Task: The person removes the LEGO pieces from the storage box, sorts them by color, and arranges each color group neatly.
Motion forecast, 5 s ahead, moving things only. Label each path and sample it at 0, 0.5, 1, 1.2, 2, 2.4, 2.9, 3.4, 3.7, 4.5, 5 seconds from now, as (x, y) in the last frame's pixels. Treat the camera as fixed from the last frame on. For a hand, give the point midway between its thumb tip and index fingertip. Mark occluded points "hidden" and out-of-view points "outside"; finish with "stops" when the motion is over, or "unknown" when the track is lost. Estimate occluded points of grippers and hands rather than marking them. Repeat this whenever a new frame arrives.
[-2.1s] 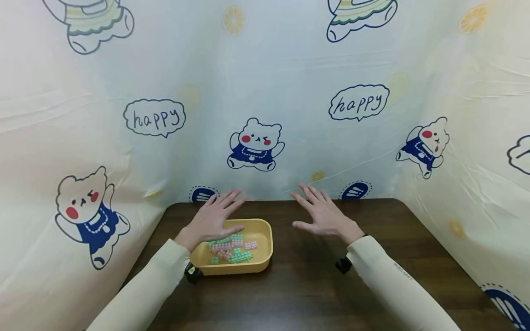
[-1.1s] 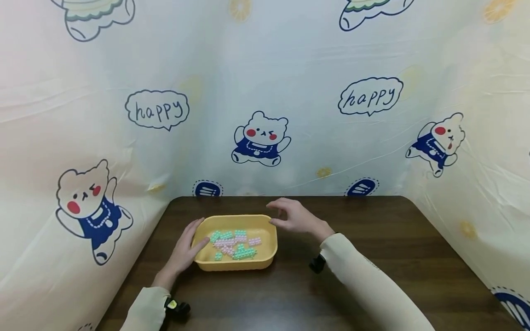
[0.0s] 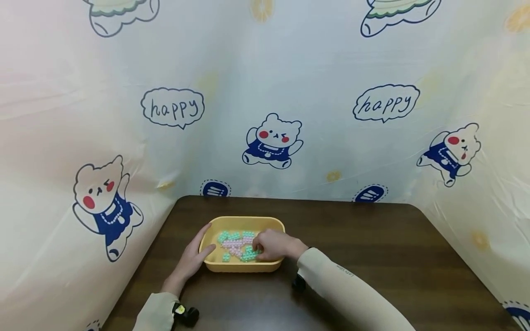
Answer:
long mint green LEGO piece: (249, 256) (250, 256) (256, 245) (268, 233) (298, 221) (305, 226) (304, 235) stops
right hand: (247, 257) (248, 257) (254, 244) (264, 233) (295, 221) (301, 226) (301, 235) (301, 239) (301, 240) (288, 224) (256, 228)

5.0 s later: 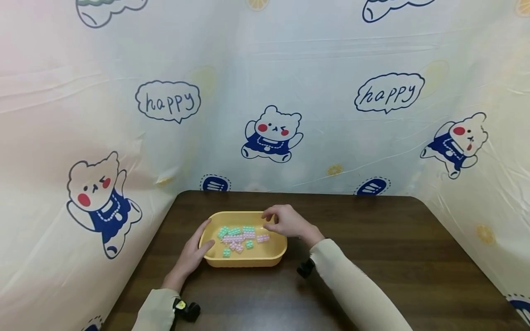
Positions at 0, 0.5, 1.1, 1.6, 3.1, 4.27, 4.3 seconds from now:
small square mint green LEGO brick: (249, 245) (249, 245) (249, 245) (249, 245) (282, 216) (323, 228) (323, 229)
right hand: (256, 224) (239, 237) (238, 246) (239, 248) (272, 219) (313, 230) (313, 230)

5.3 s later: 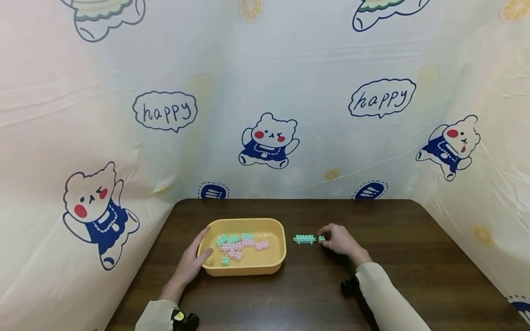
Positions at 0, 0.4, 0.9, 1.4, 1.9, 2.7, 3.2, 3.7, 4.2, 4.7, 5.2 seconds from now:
right hand: (312, 240) (311, 240) (311, 231) (292, 217) (265, 213) (238, 223) (238, 234) stops

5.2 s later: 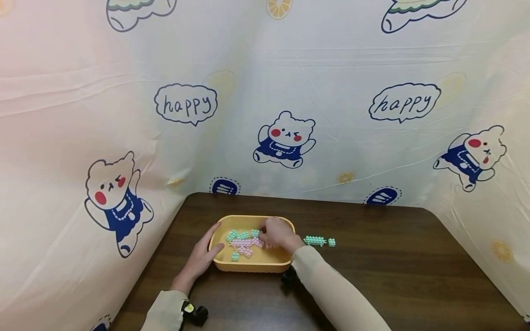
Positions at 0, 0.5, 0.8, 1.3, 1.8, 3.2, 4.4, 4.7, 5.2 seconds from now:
mint green rectangular LEGO brick: (256, 233) (259, 227) (264, 222) (284, 218) (307, 222) (313, 251) stops
right hand: (251, 235) (253, 228) (260, 223) (279, 219) (303, 222) (309, 250) (309, 252) (309, 250) (298, 231)

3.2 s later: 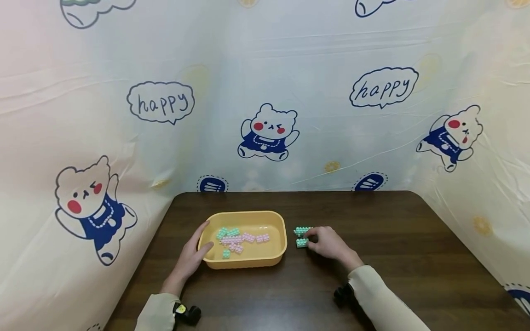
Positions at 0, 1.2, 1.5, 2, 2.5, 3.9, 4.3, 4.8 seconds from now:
right hand: (298, 242) (298, 244) (298, 242) (286, 224) (268, 216) (229, 220) (223, 223) (223, 230)

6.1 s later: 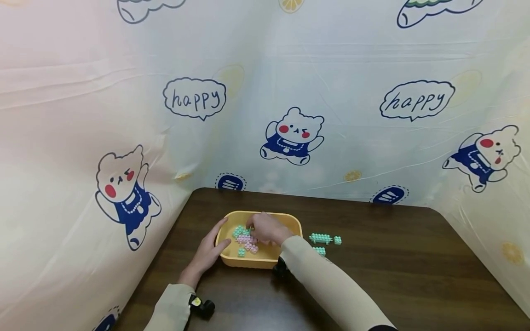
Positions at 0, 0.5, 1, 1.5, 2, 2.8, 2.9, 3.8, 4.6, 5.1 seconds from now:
mint green rectangular LEGO brick: (247, 232) (247, 230) (250, 225) (262, 218) (281, 217) (318, 228) (322, 231) (335, 251) stops
right hand: (240, 232) (240, 231) (243, 226) (257, 219) (274, 216) (313, 228) (317, 230) (330, 250) (329, 253) (330, 246)

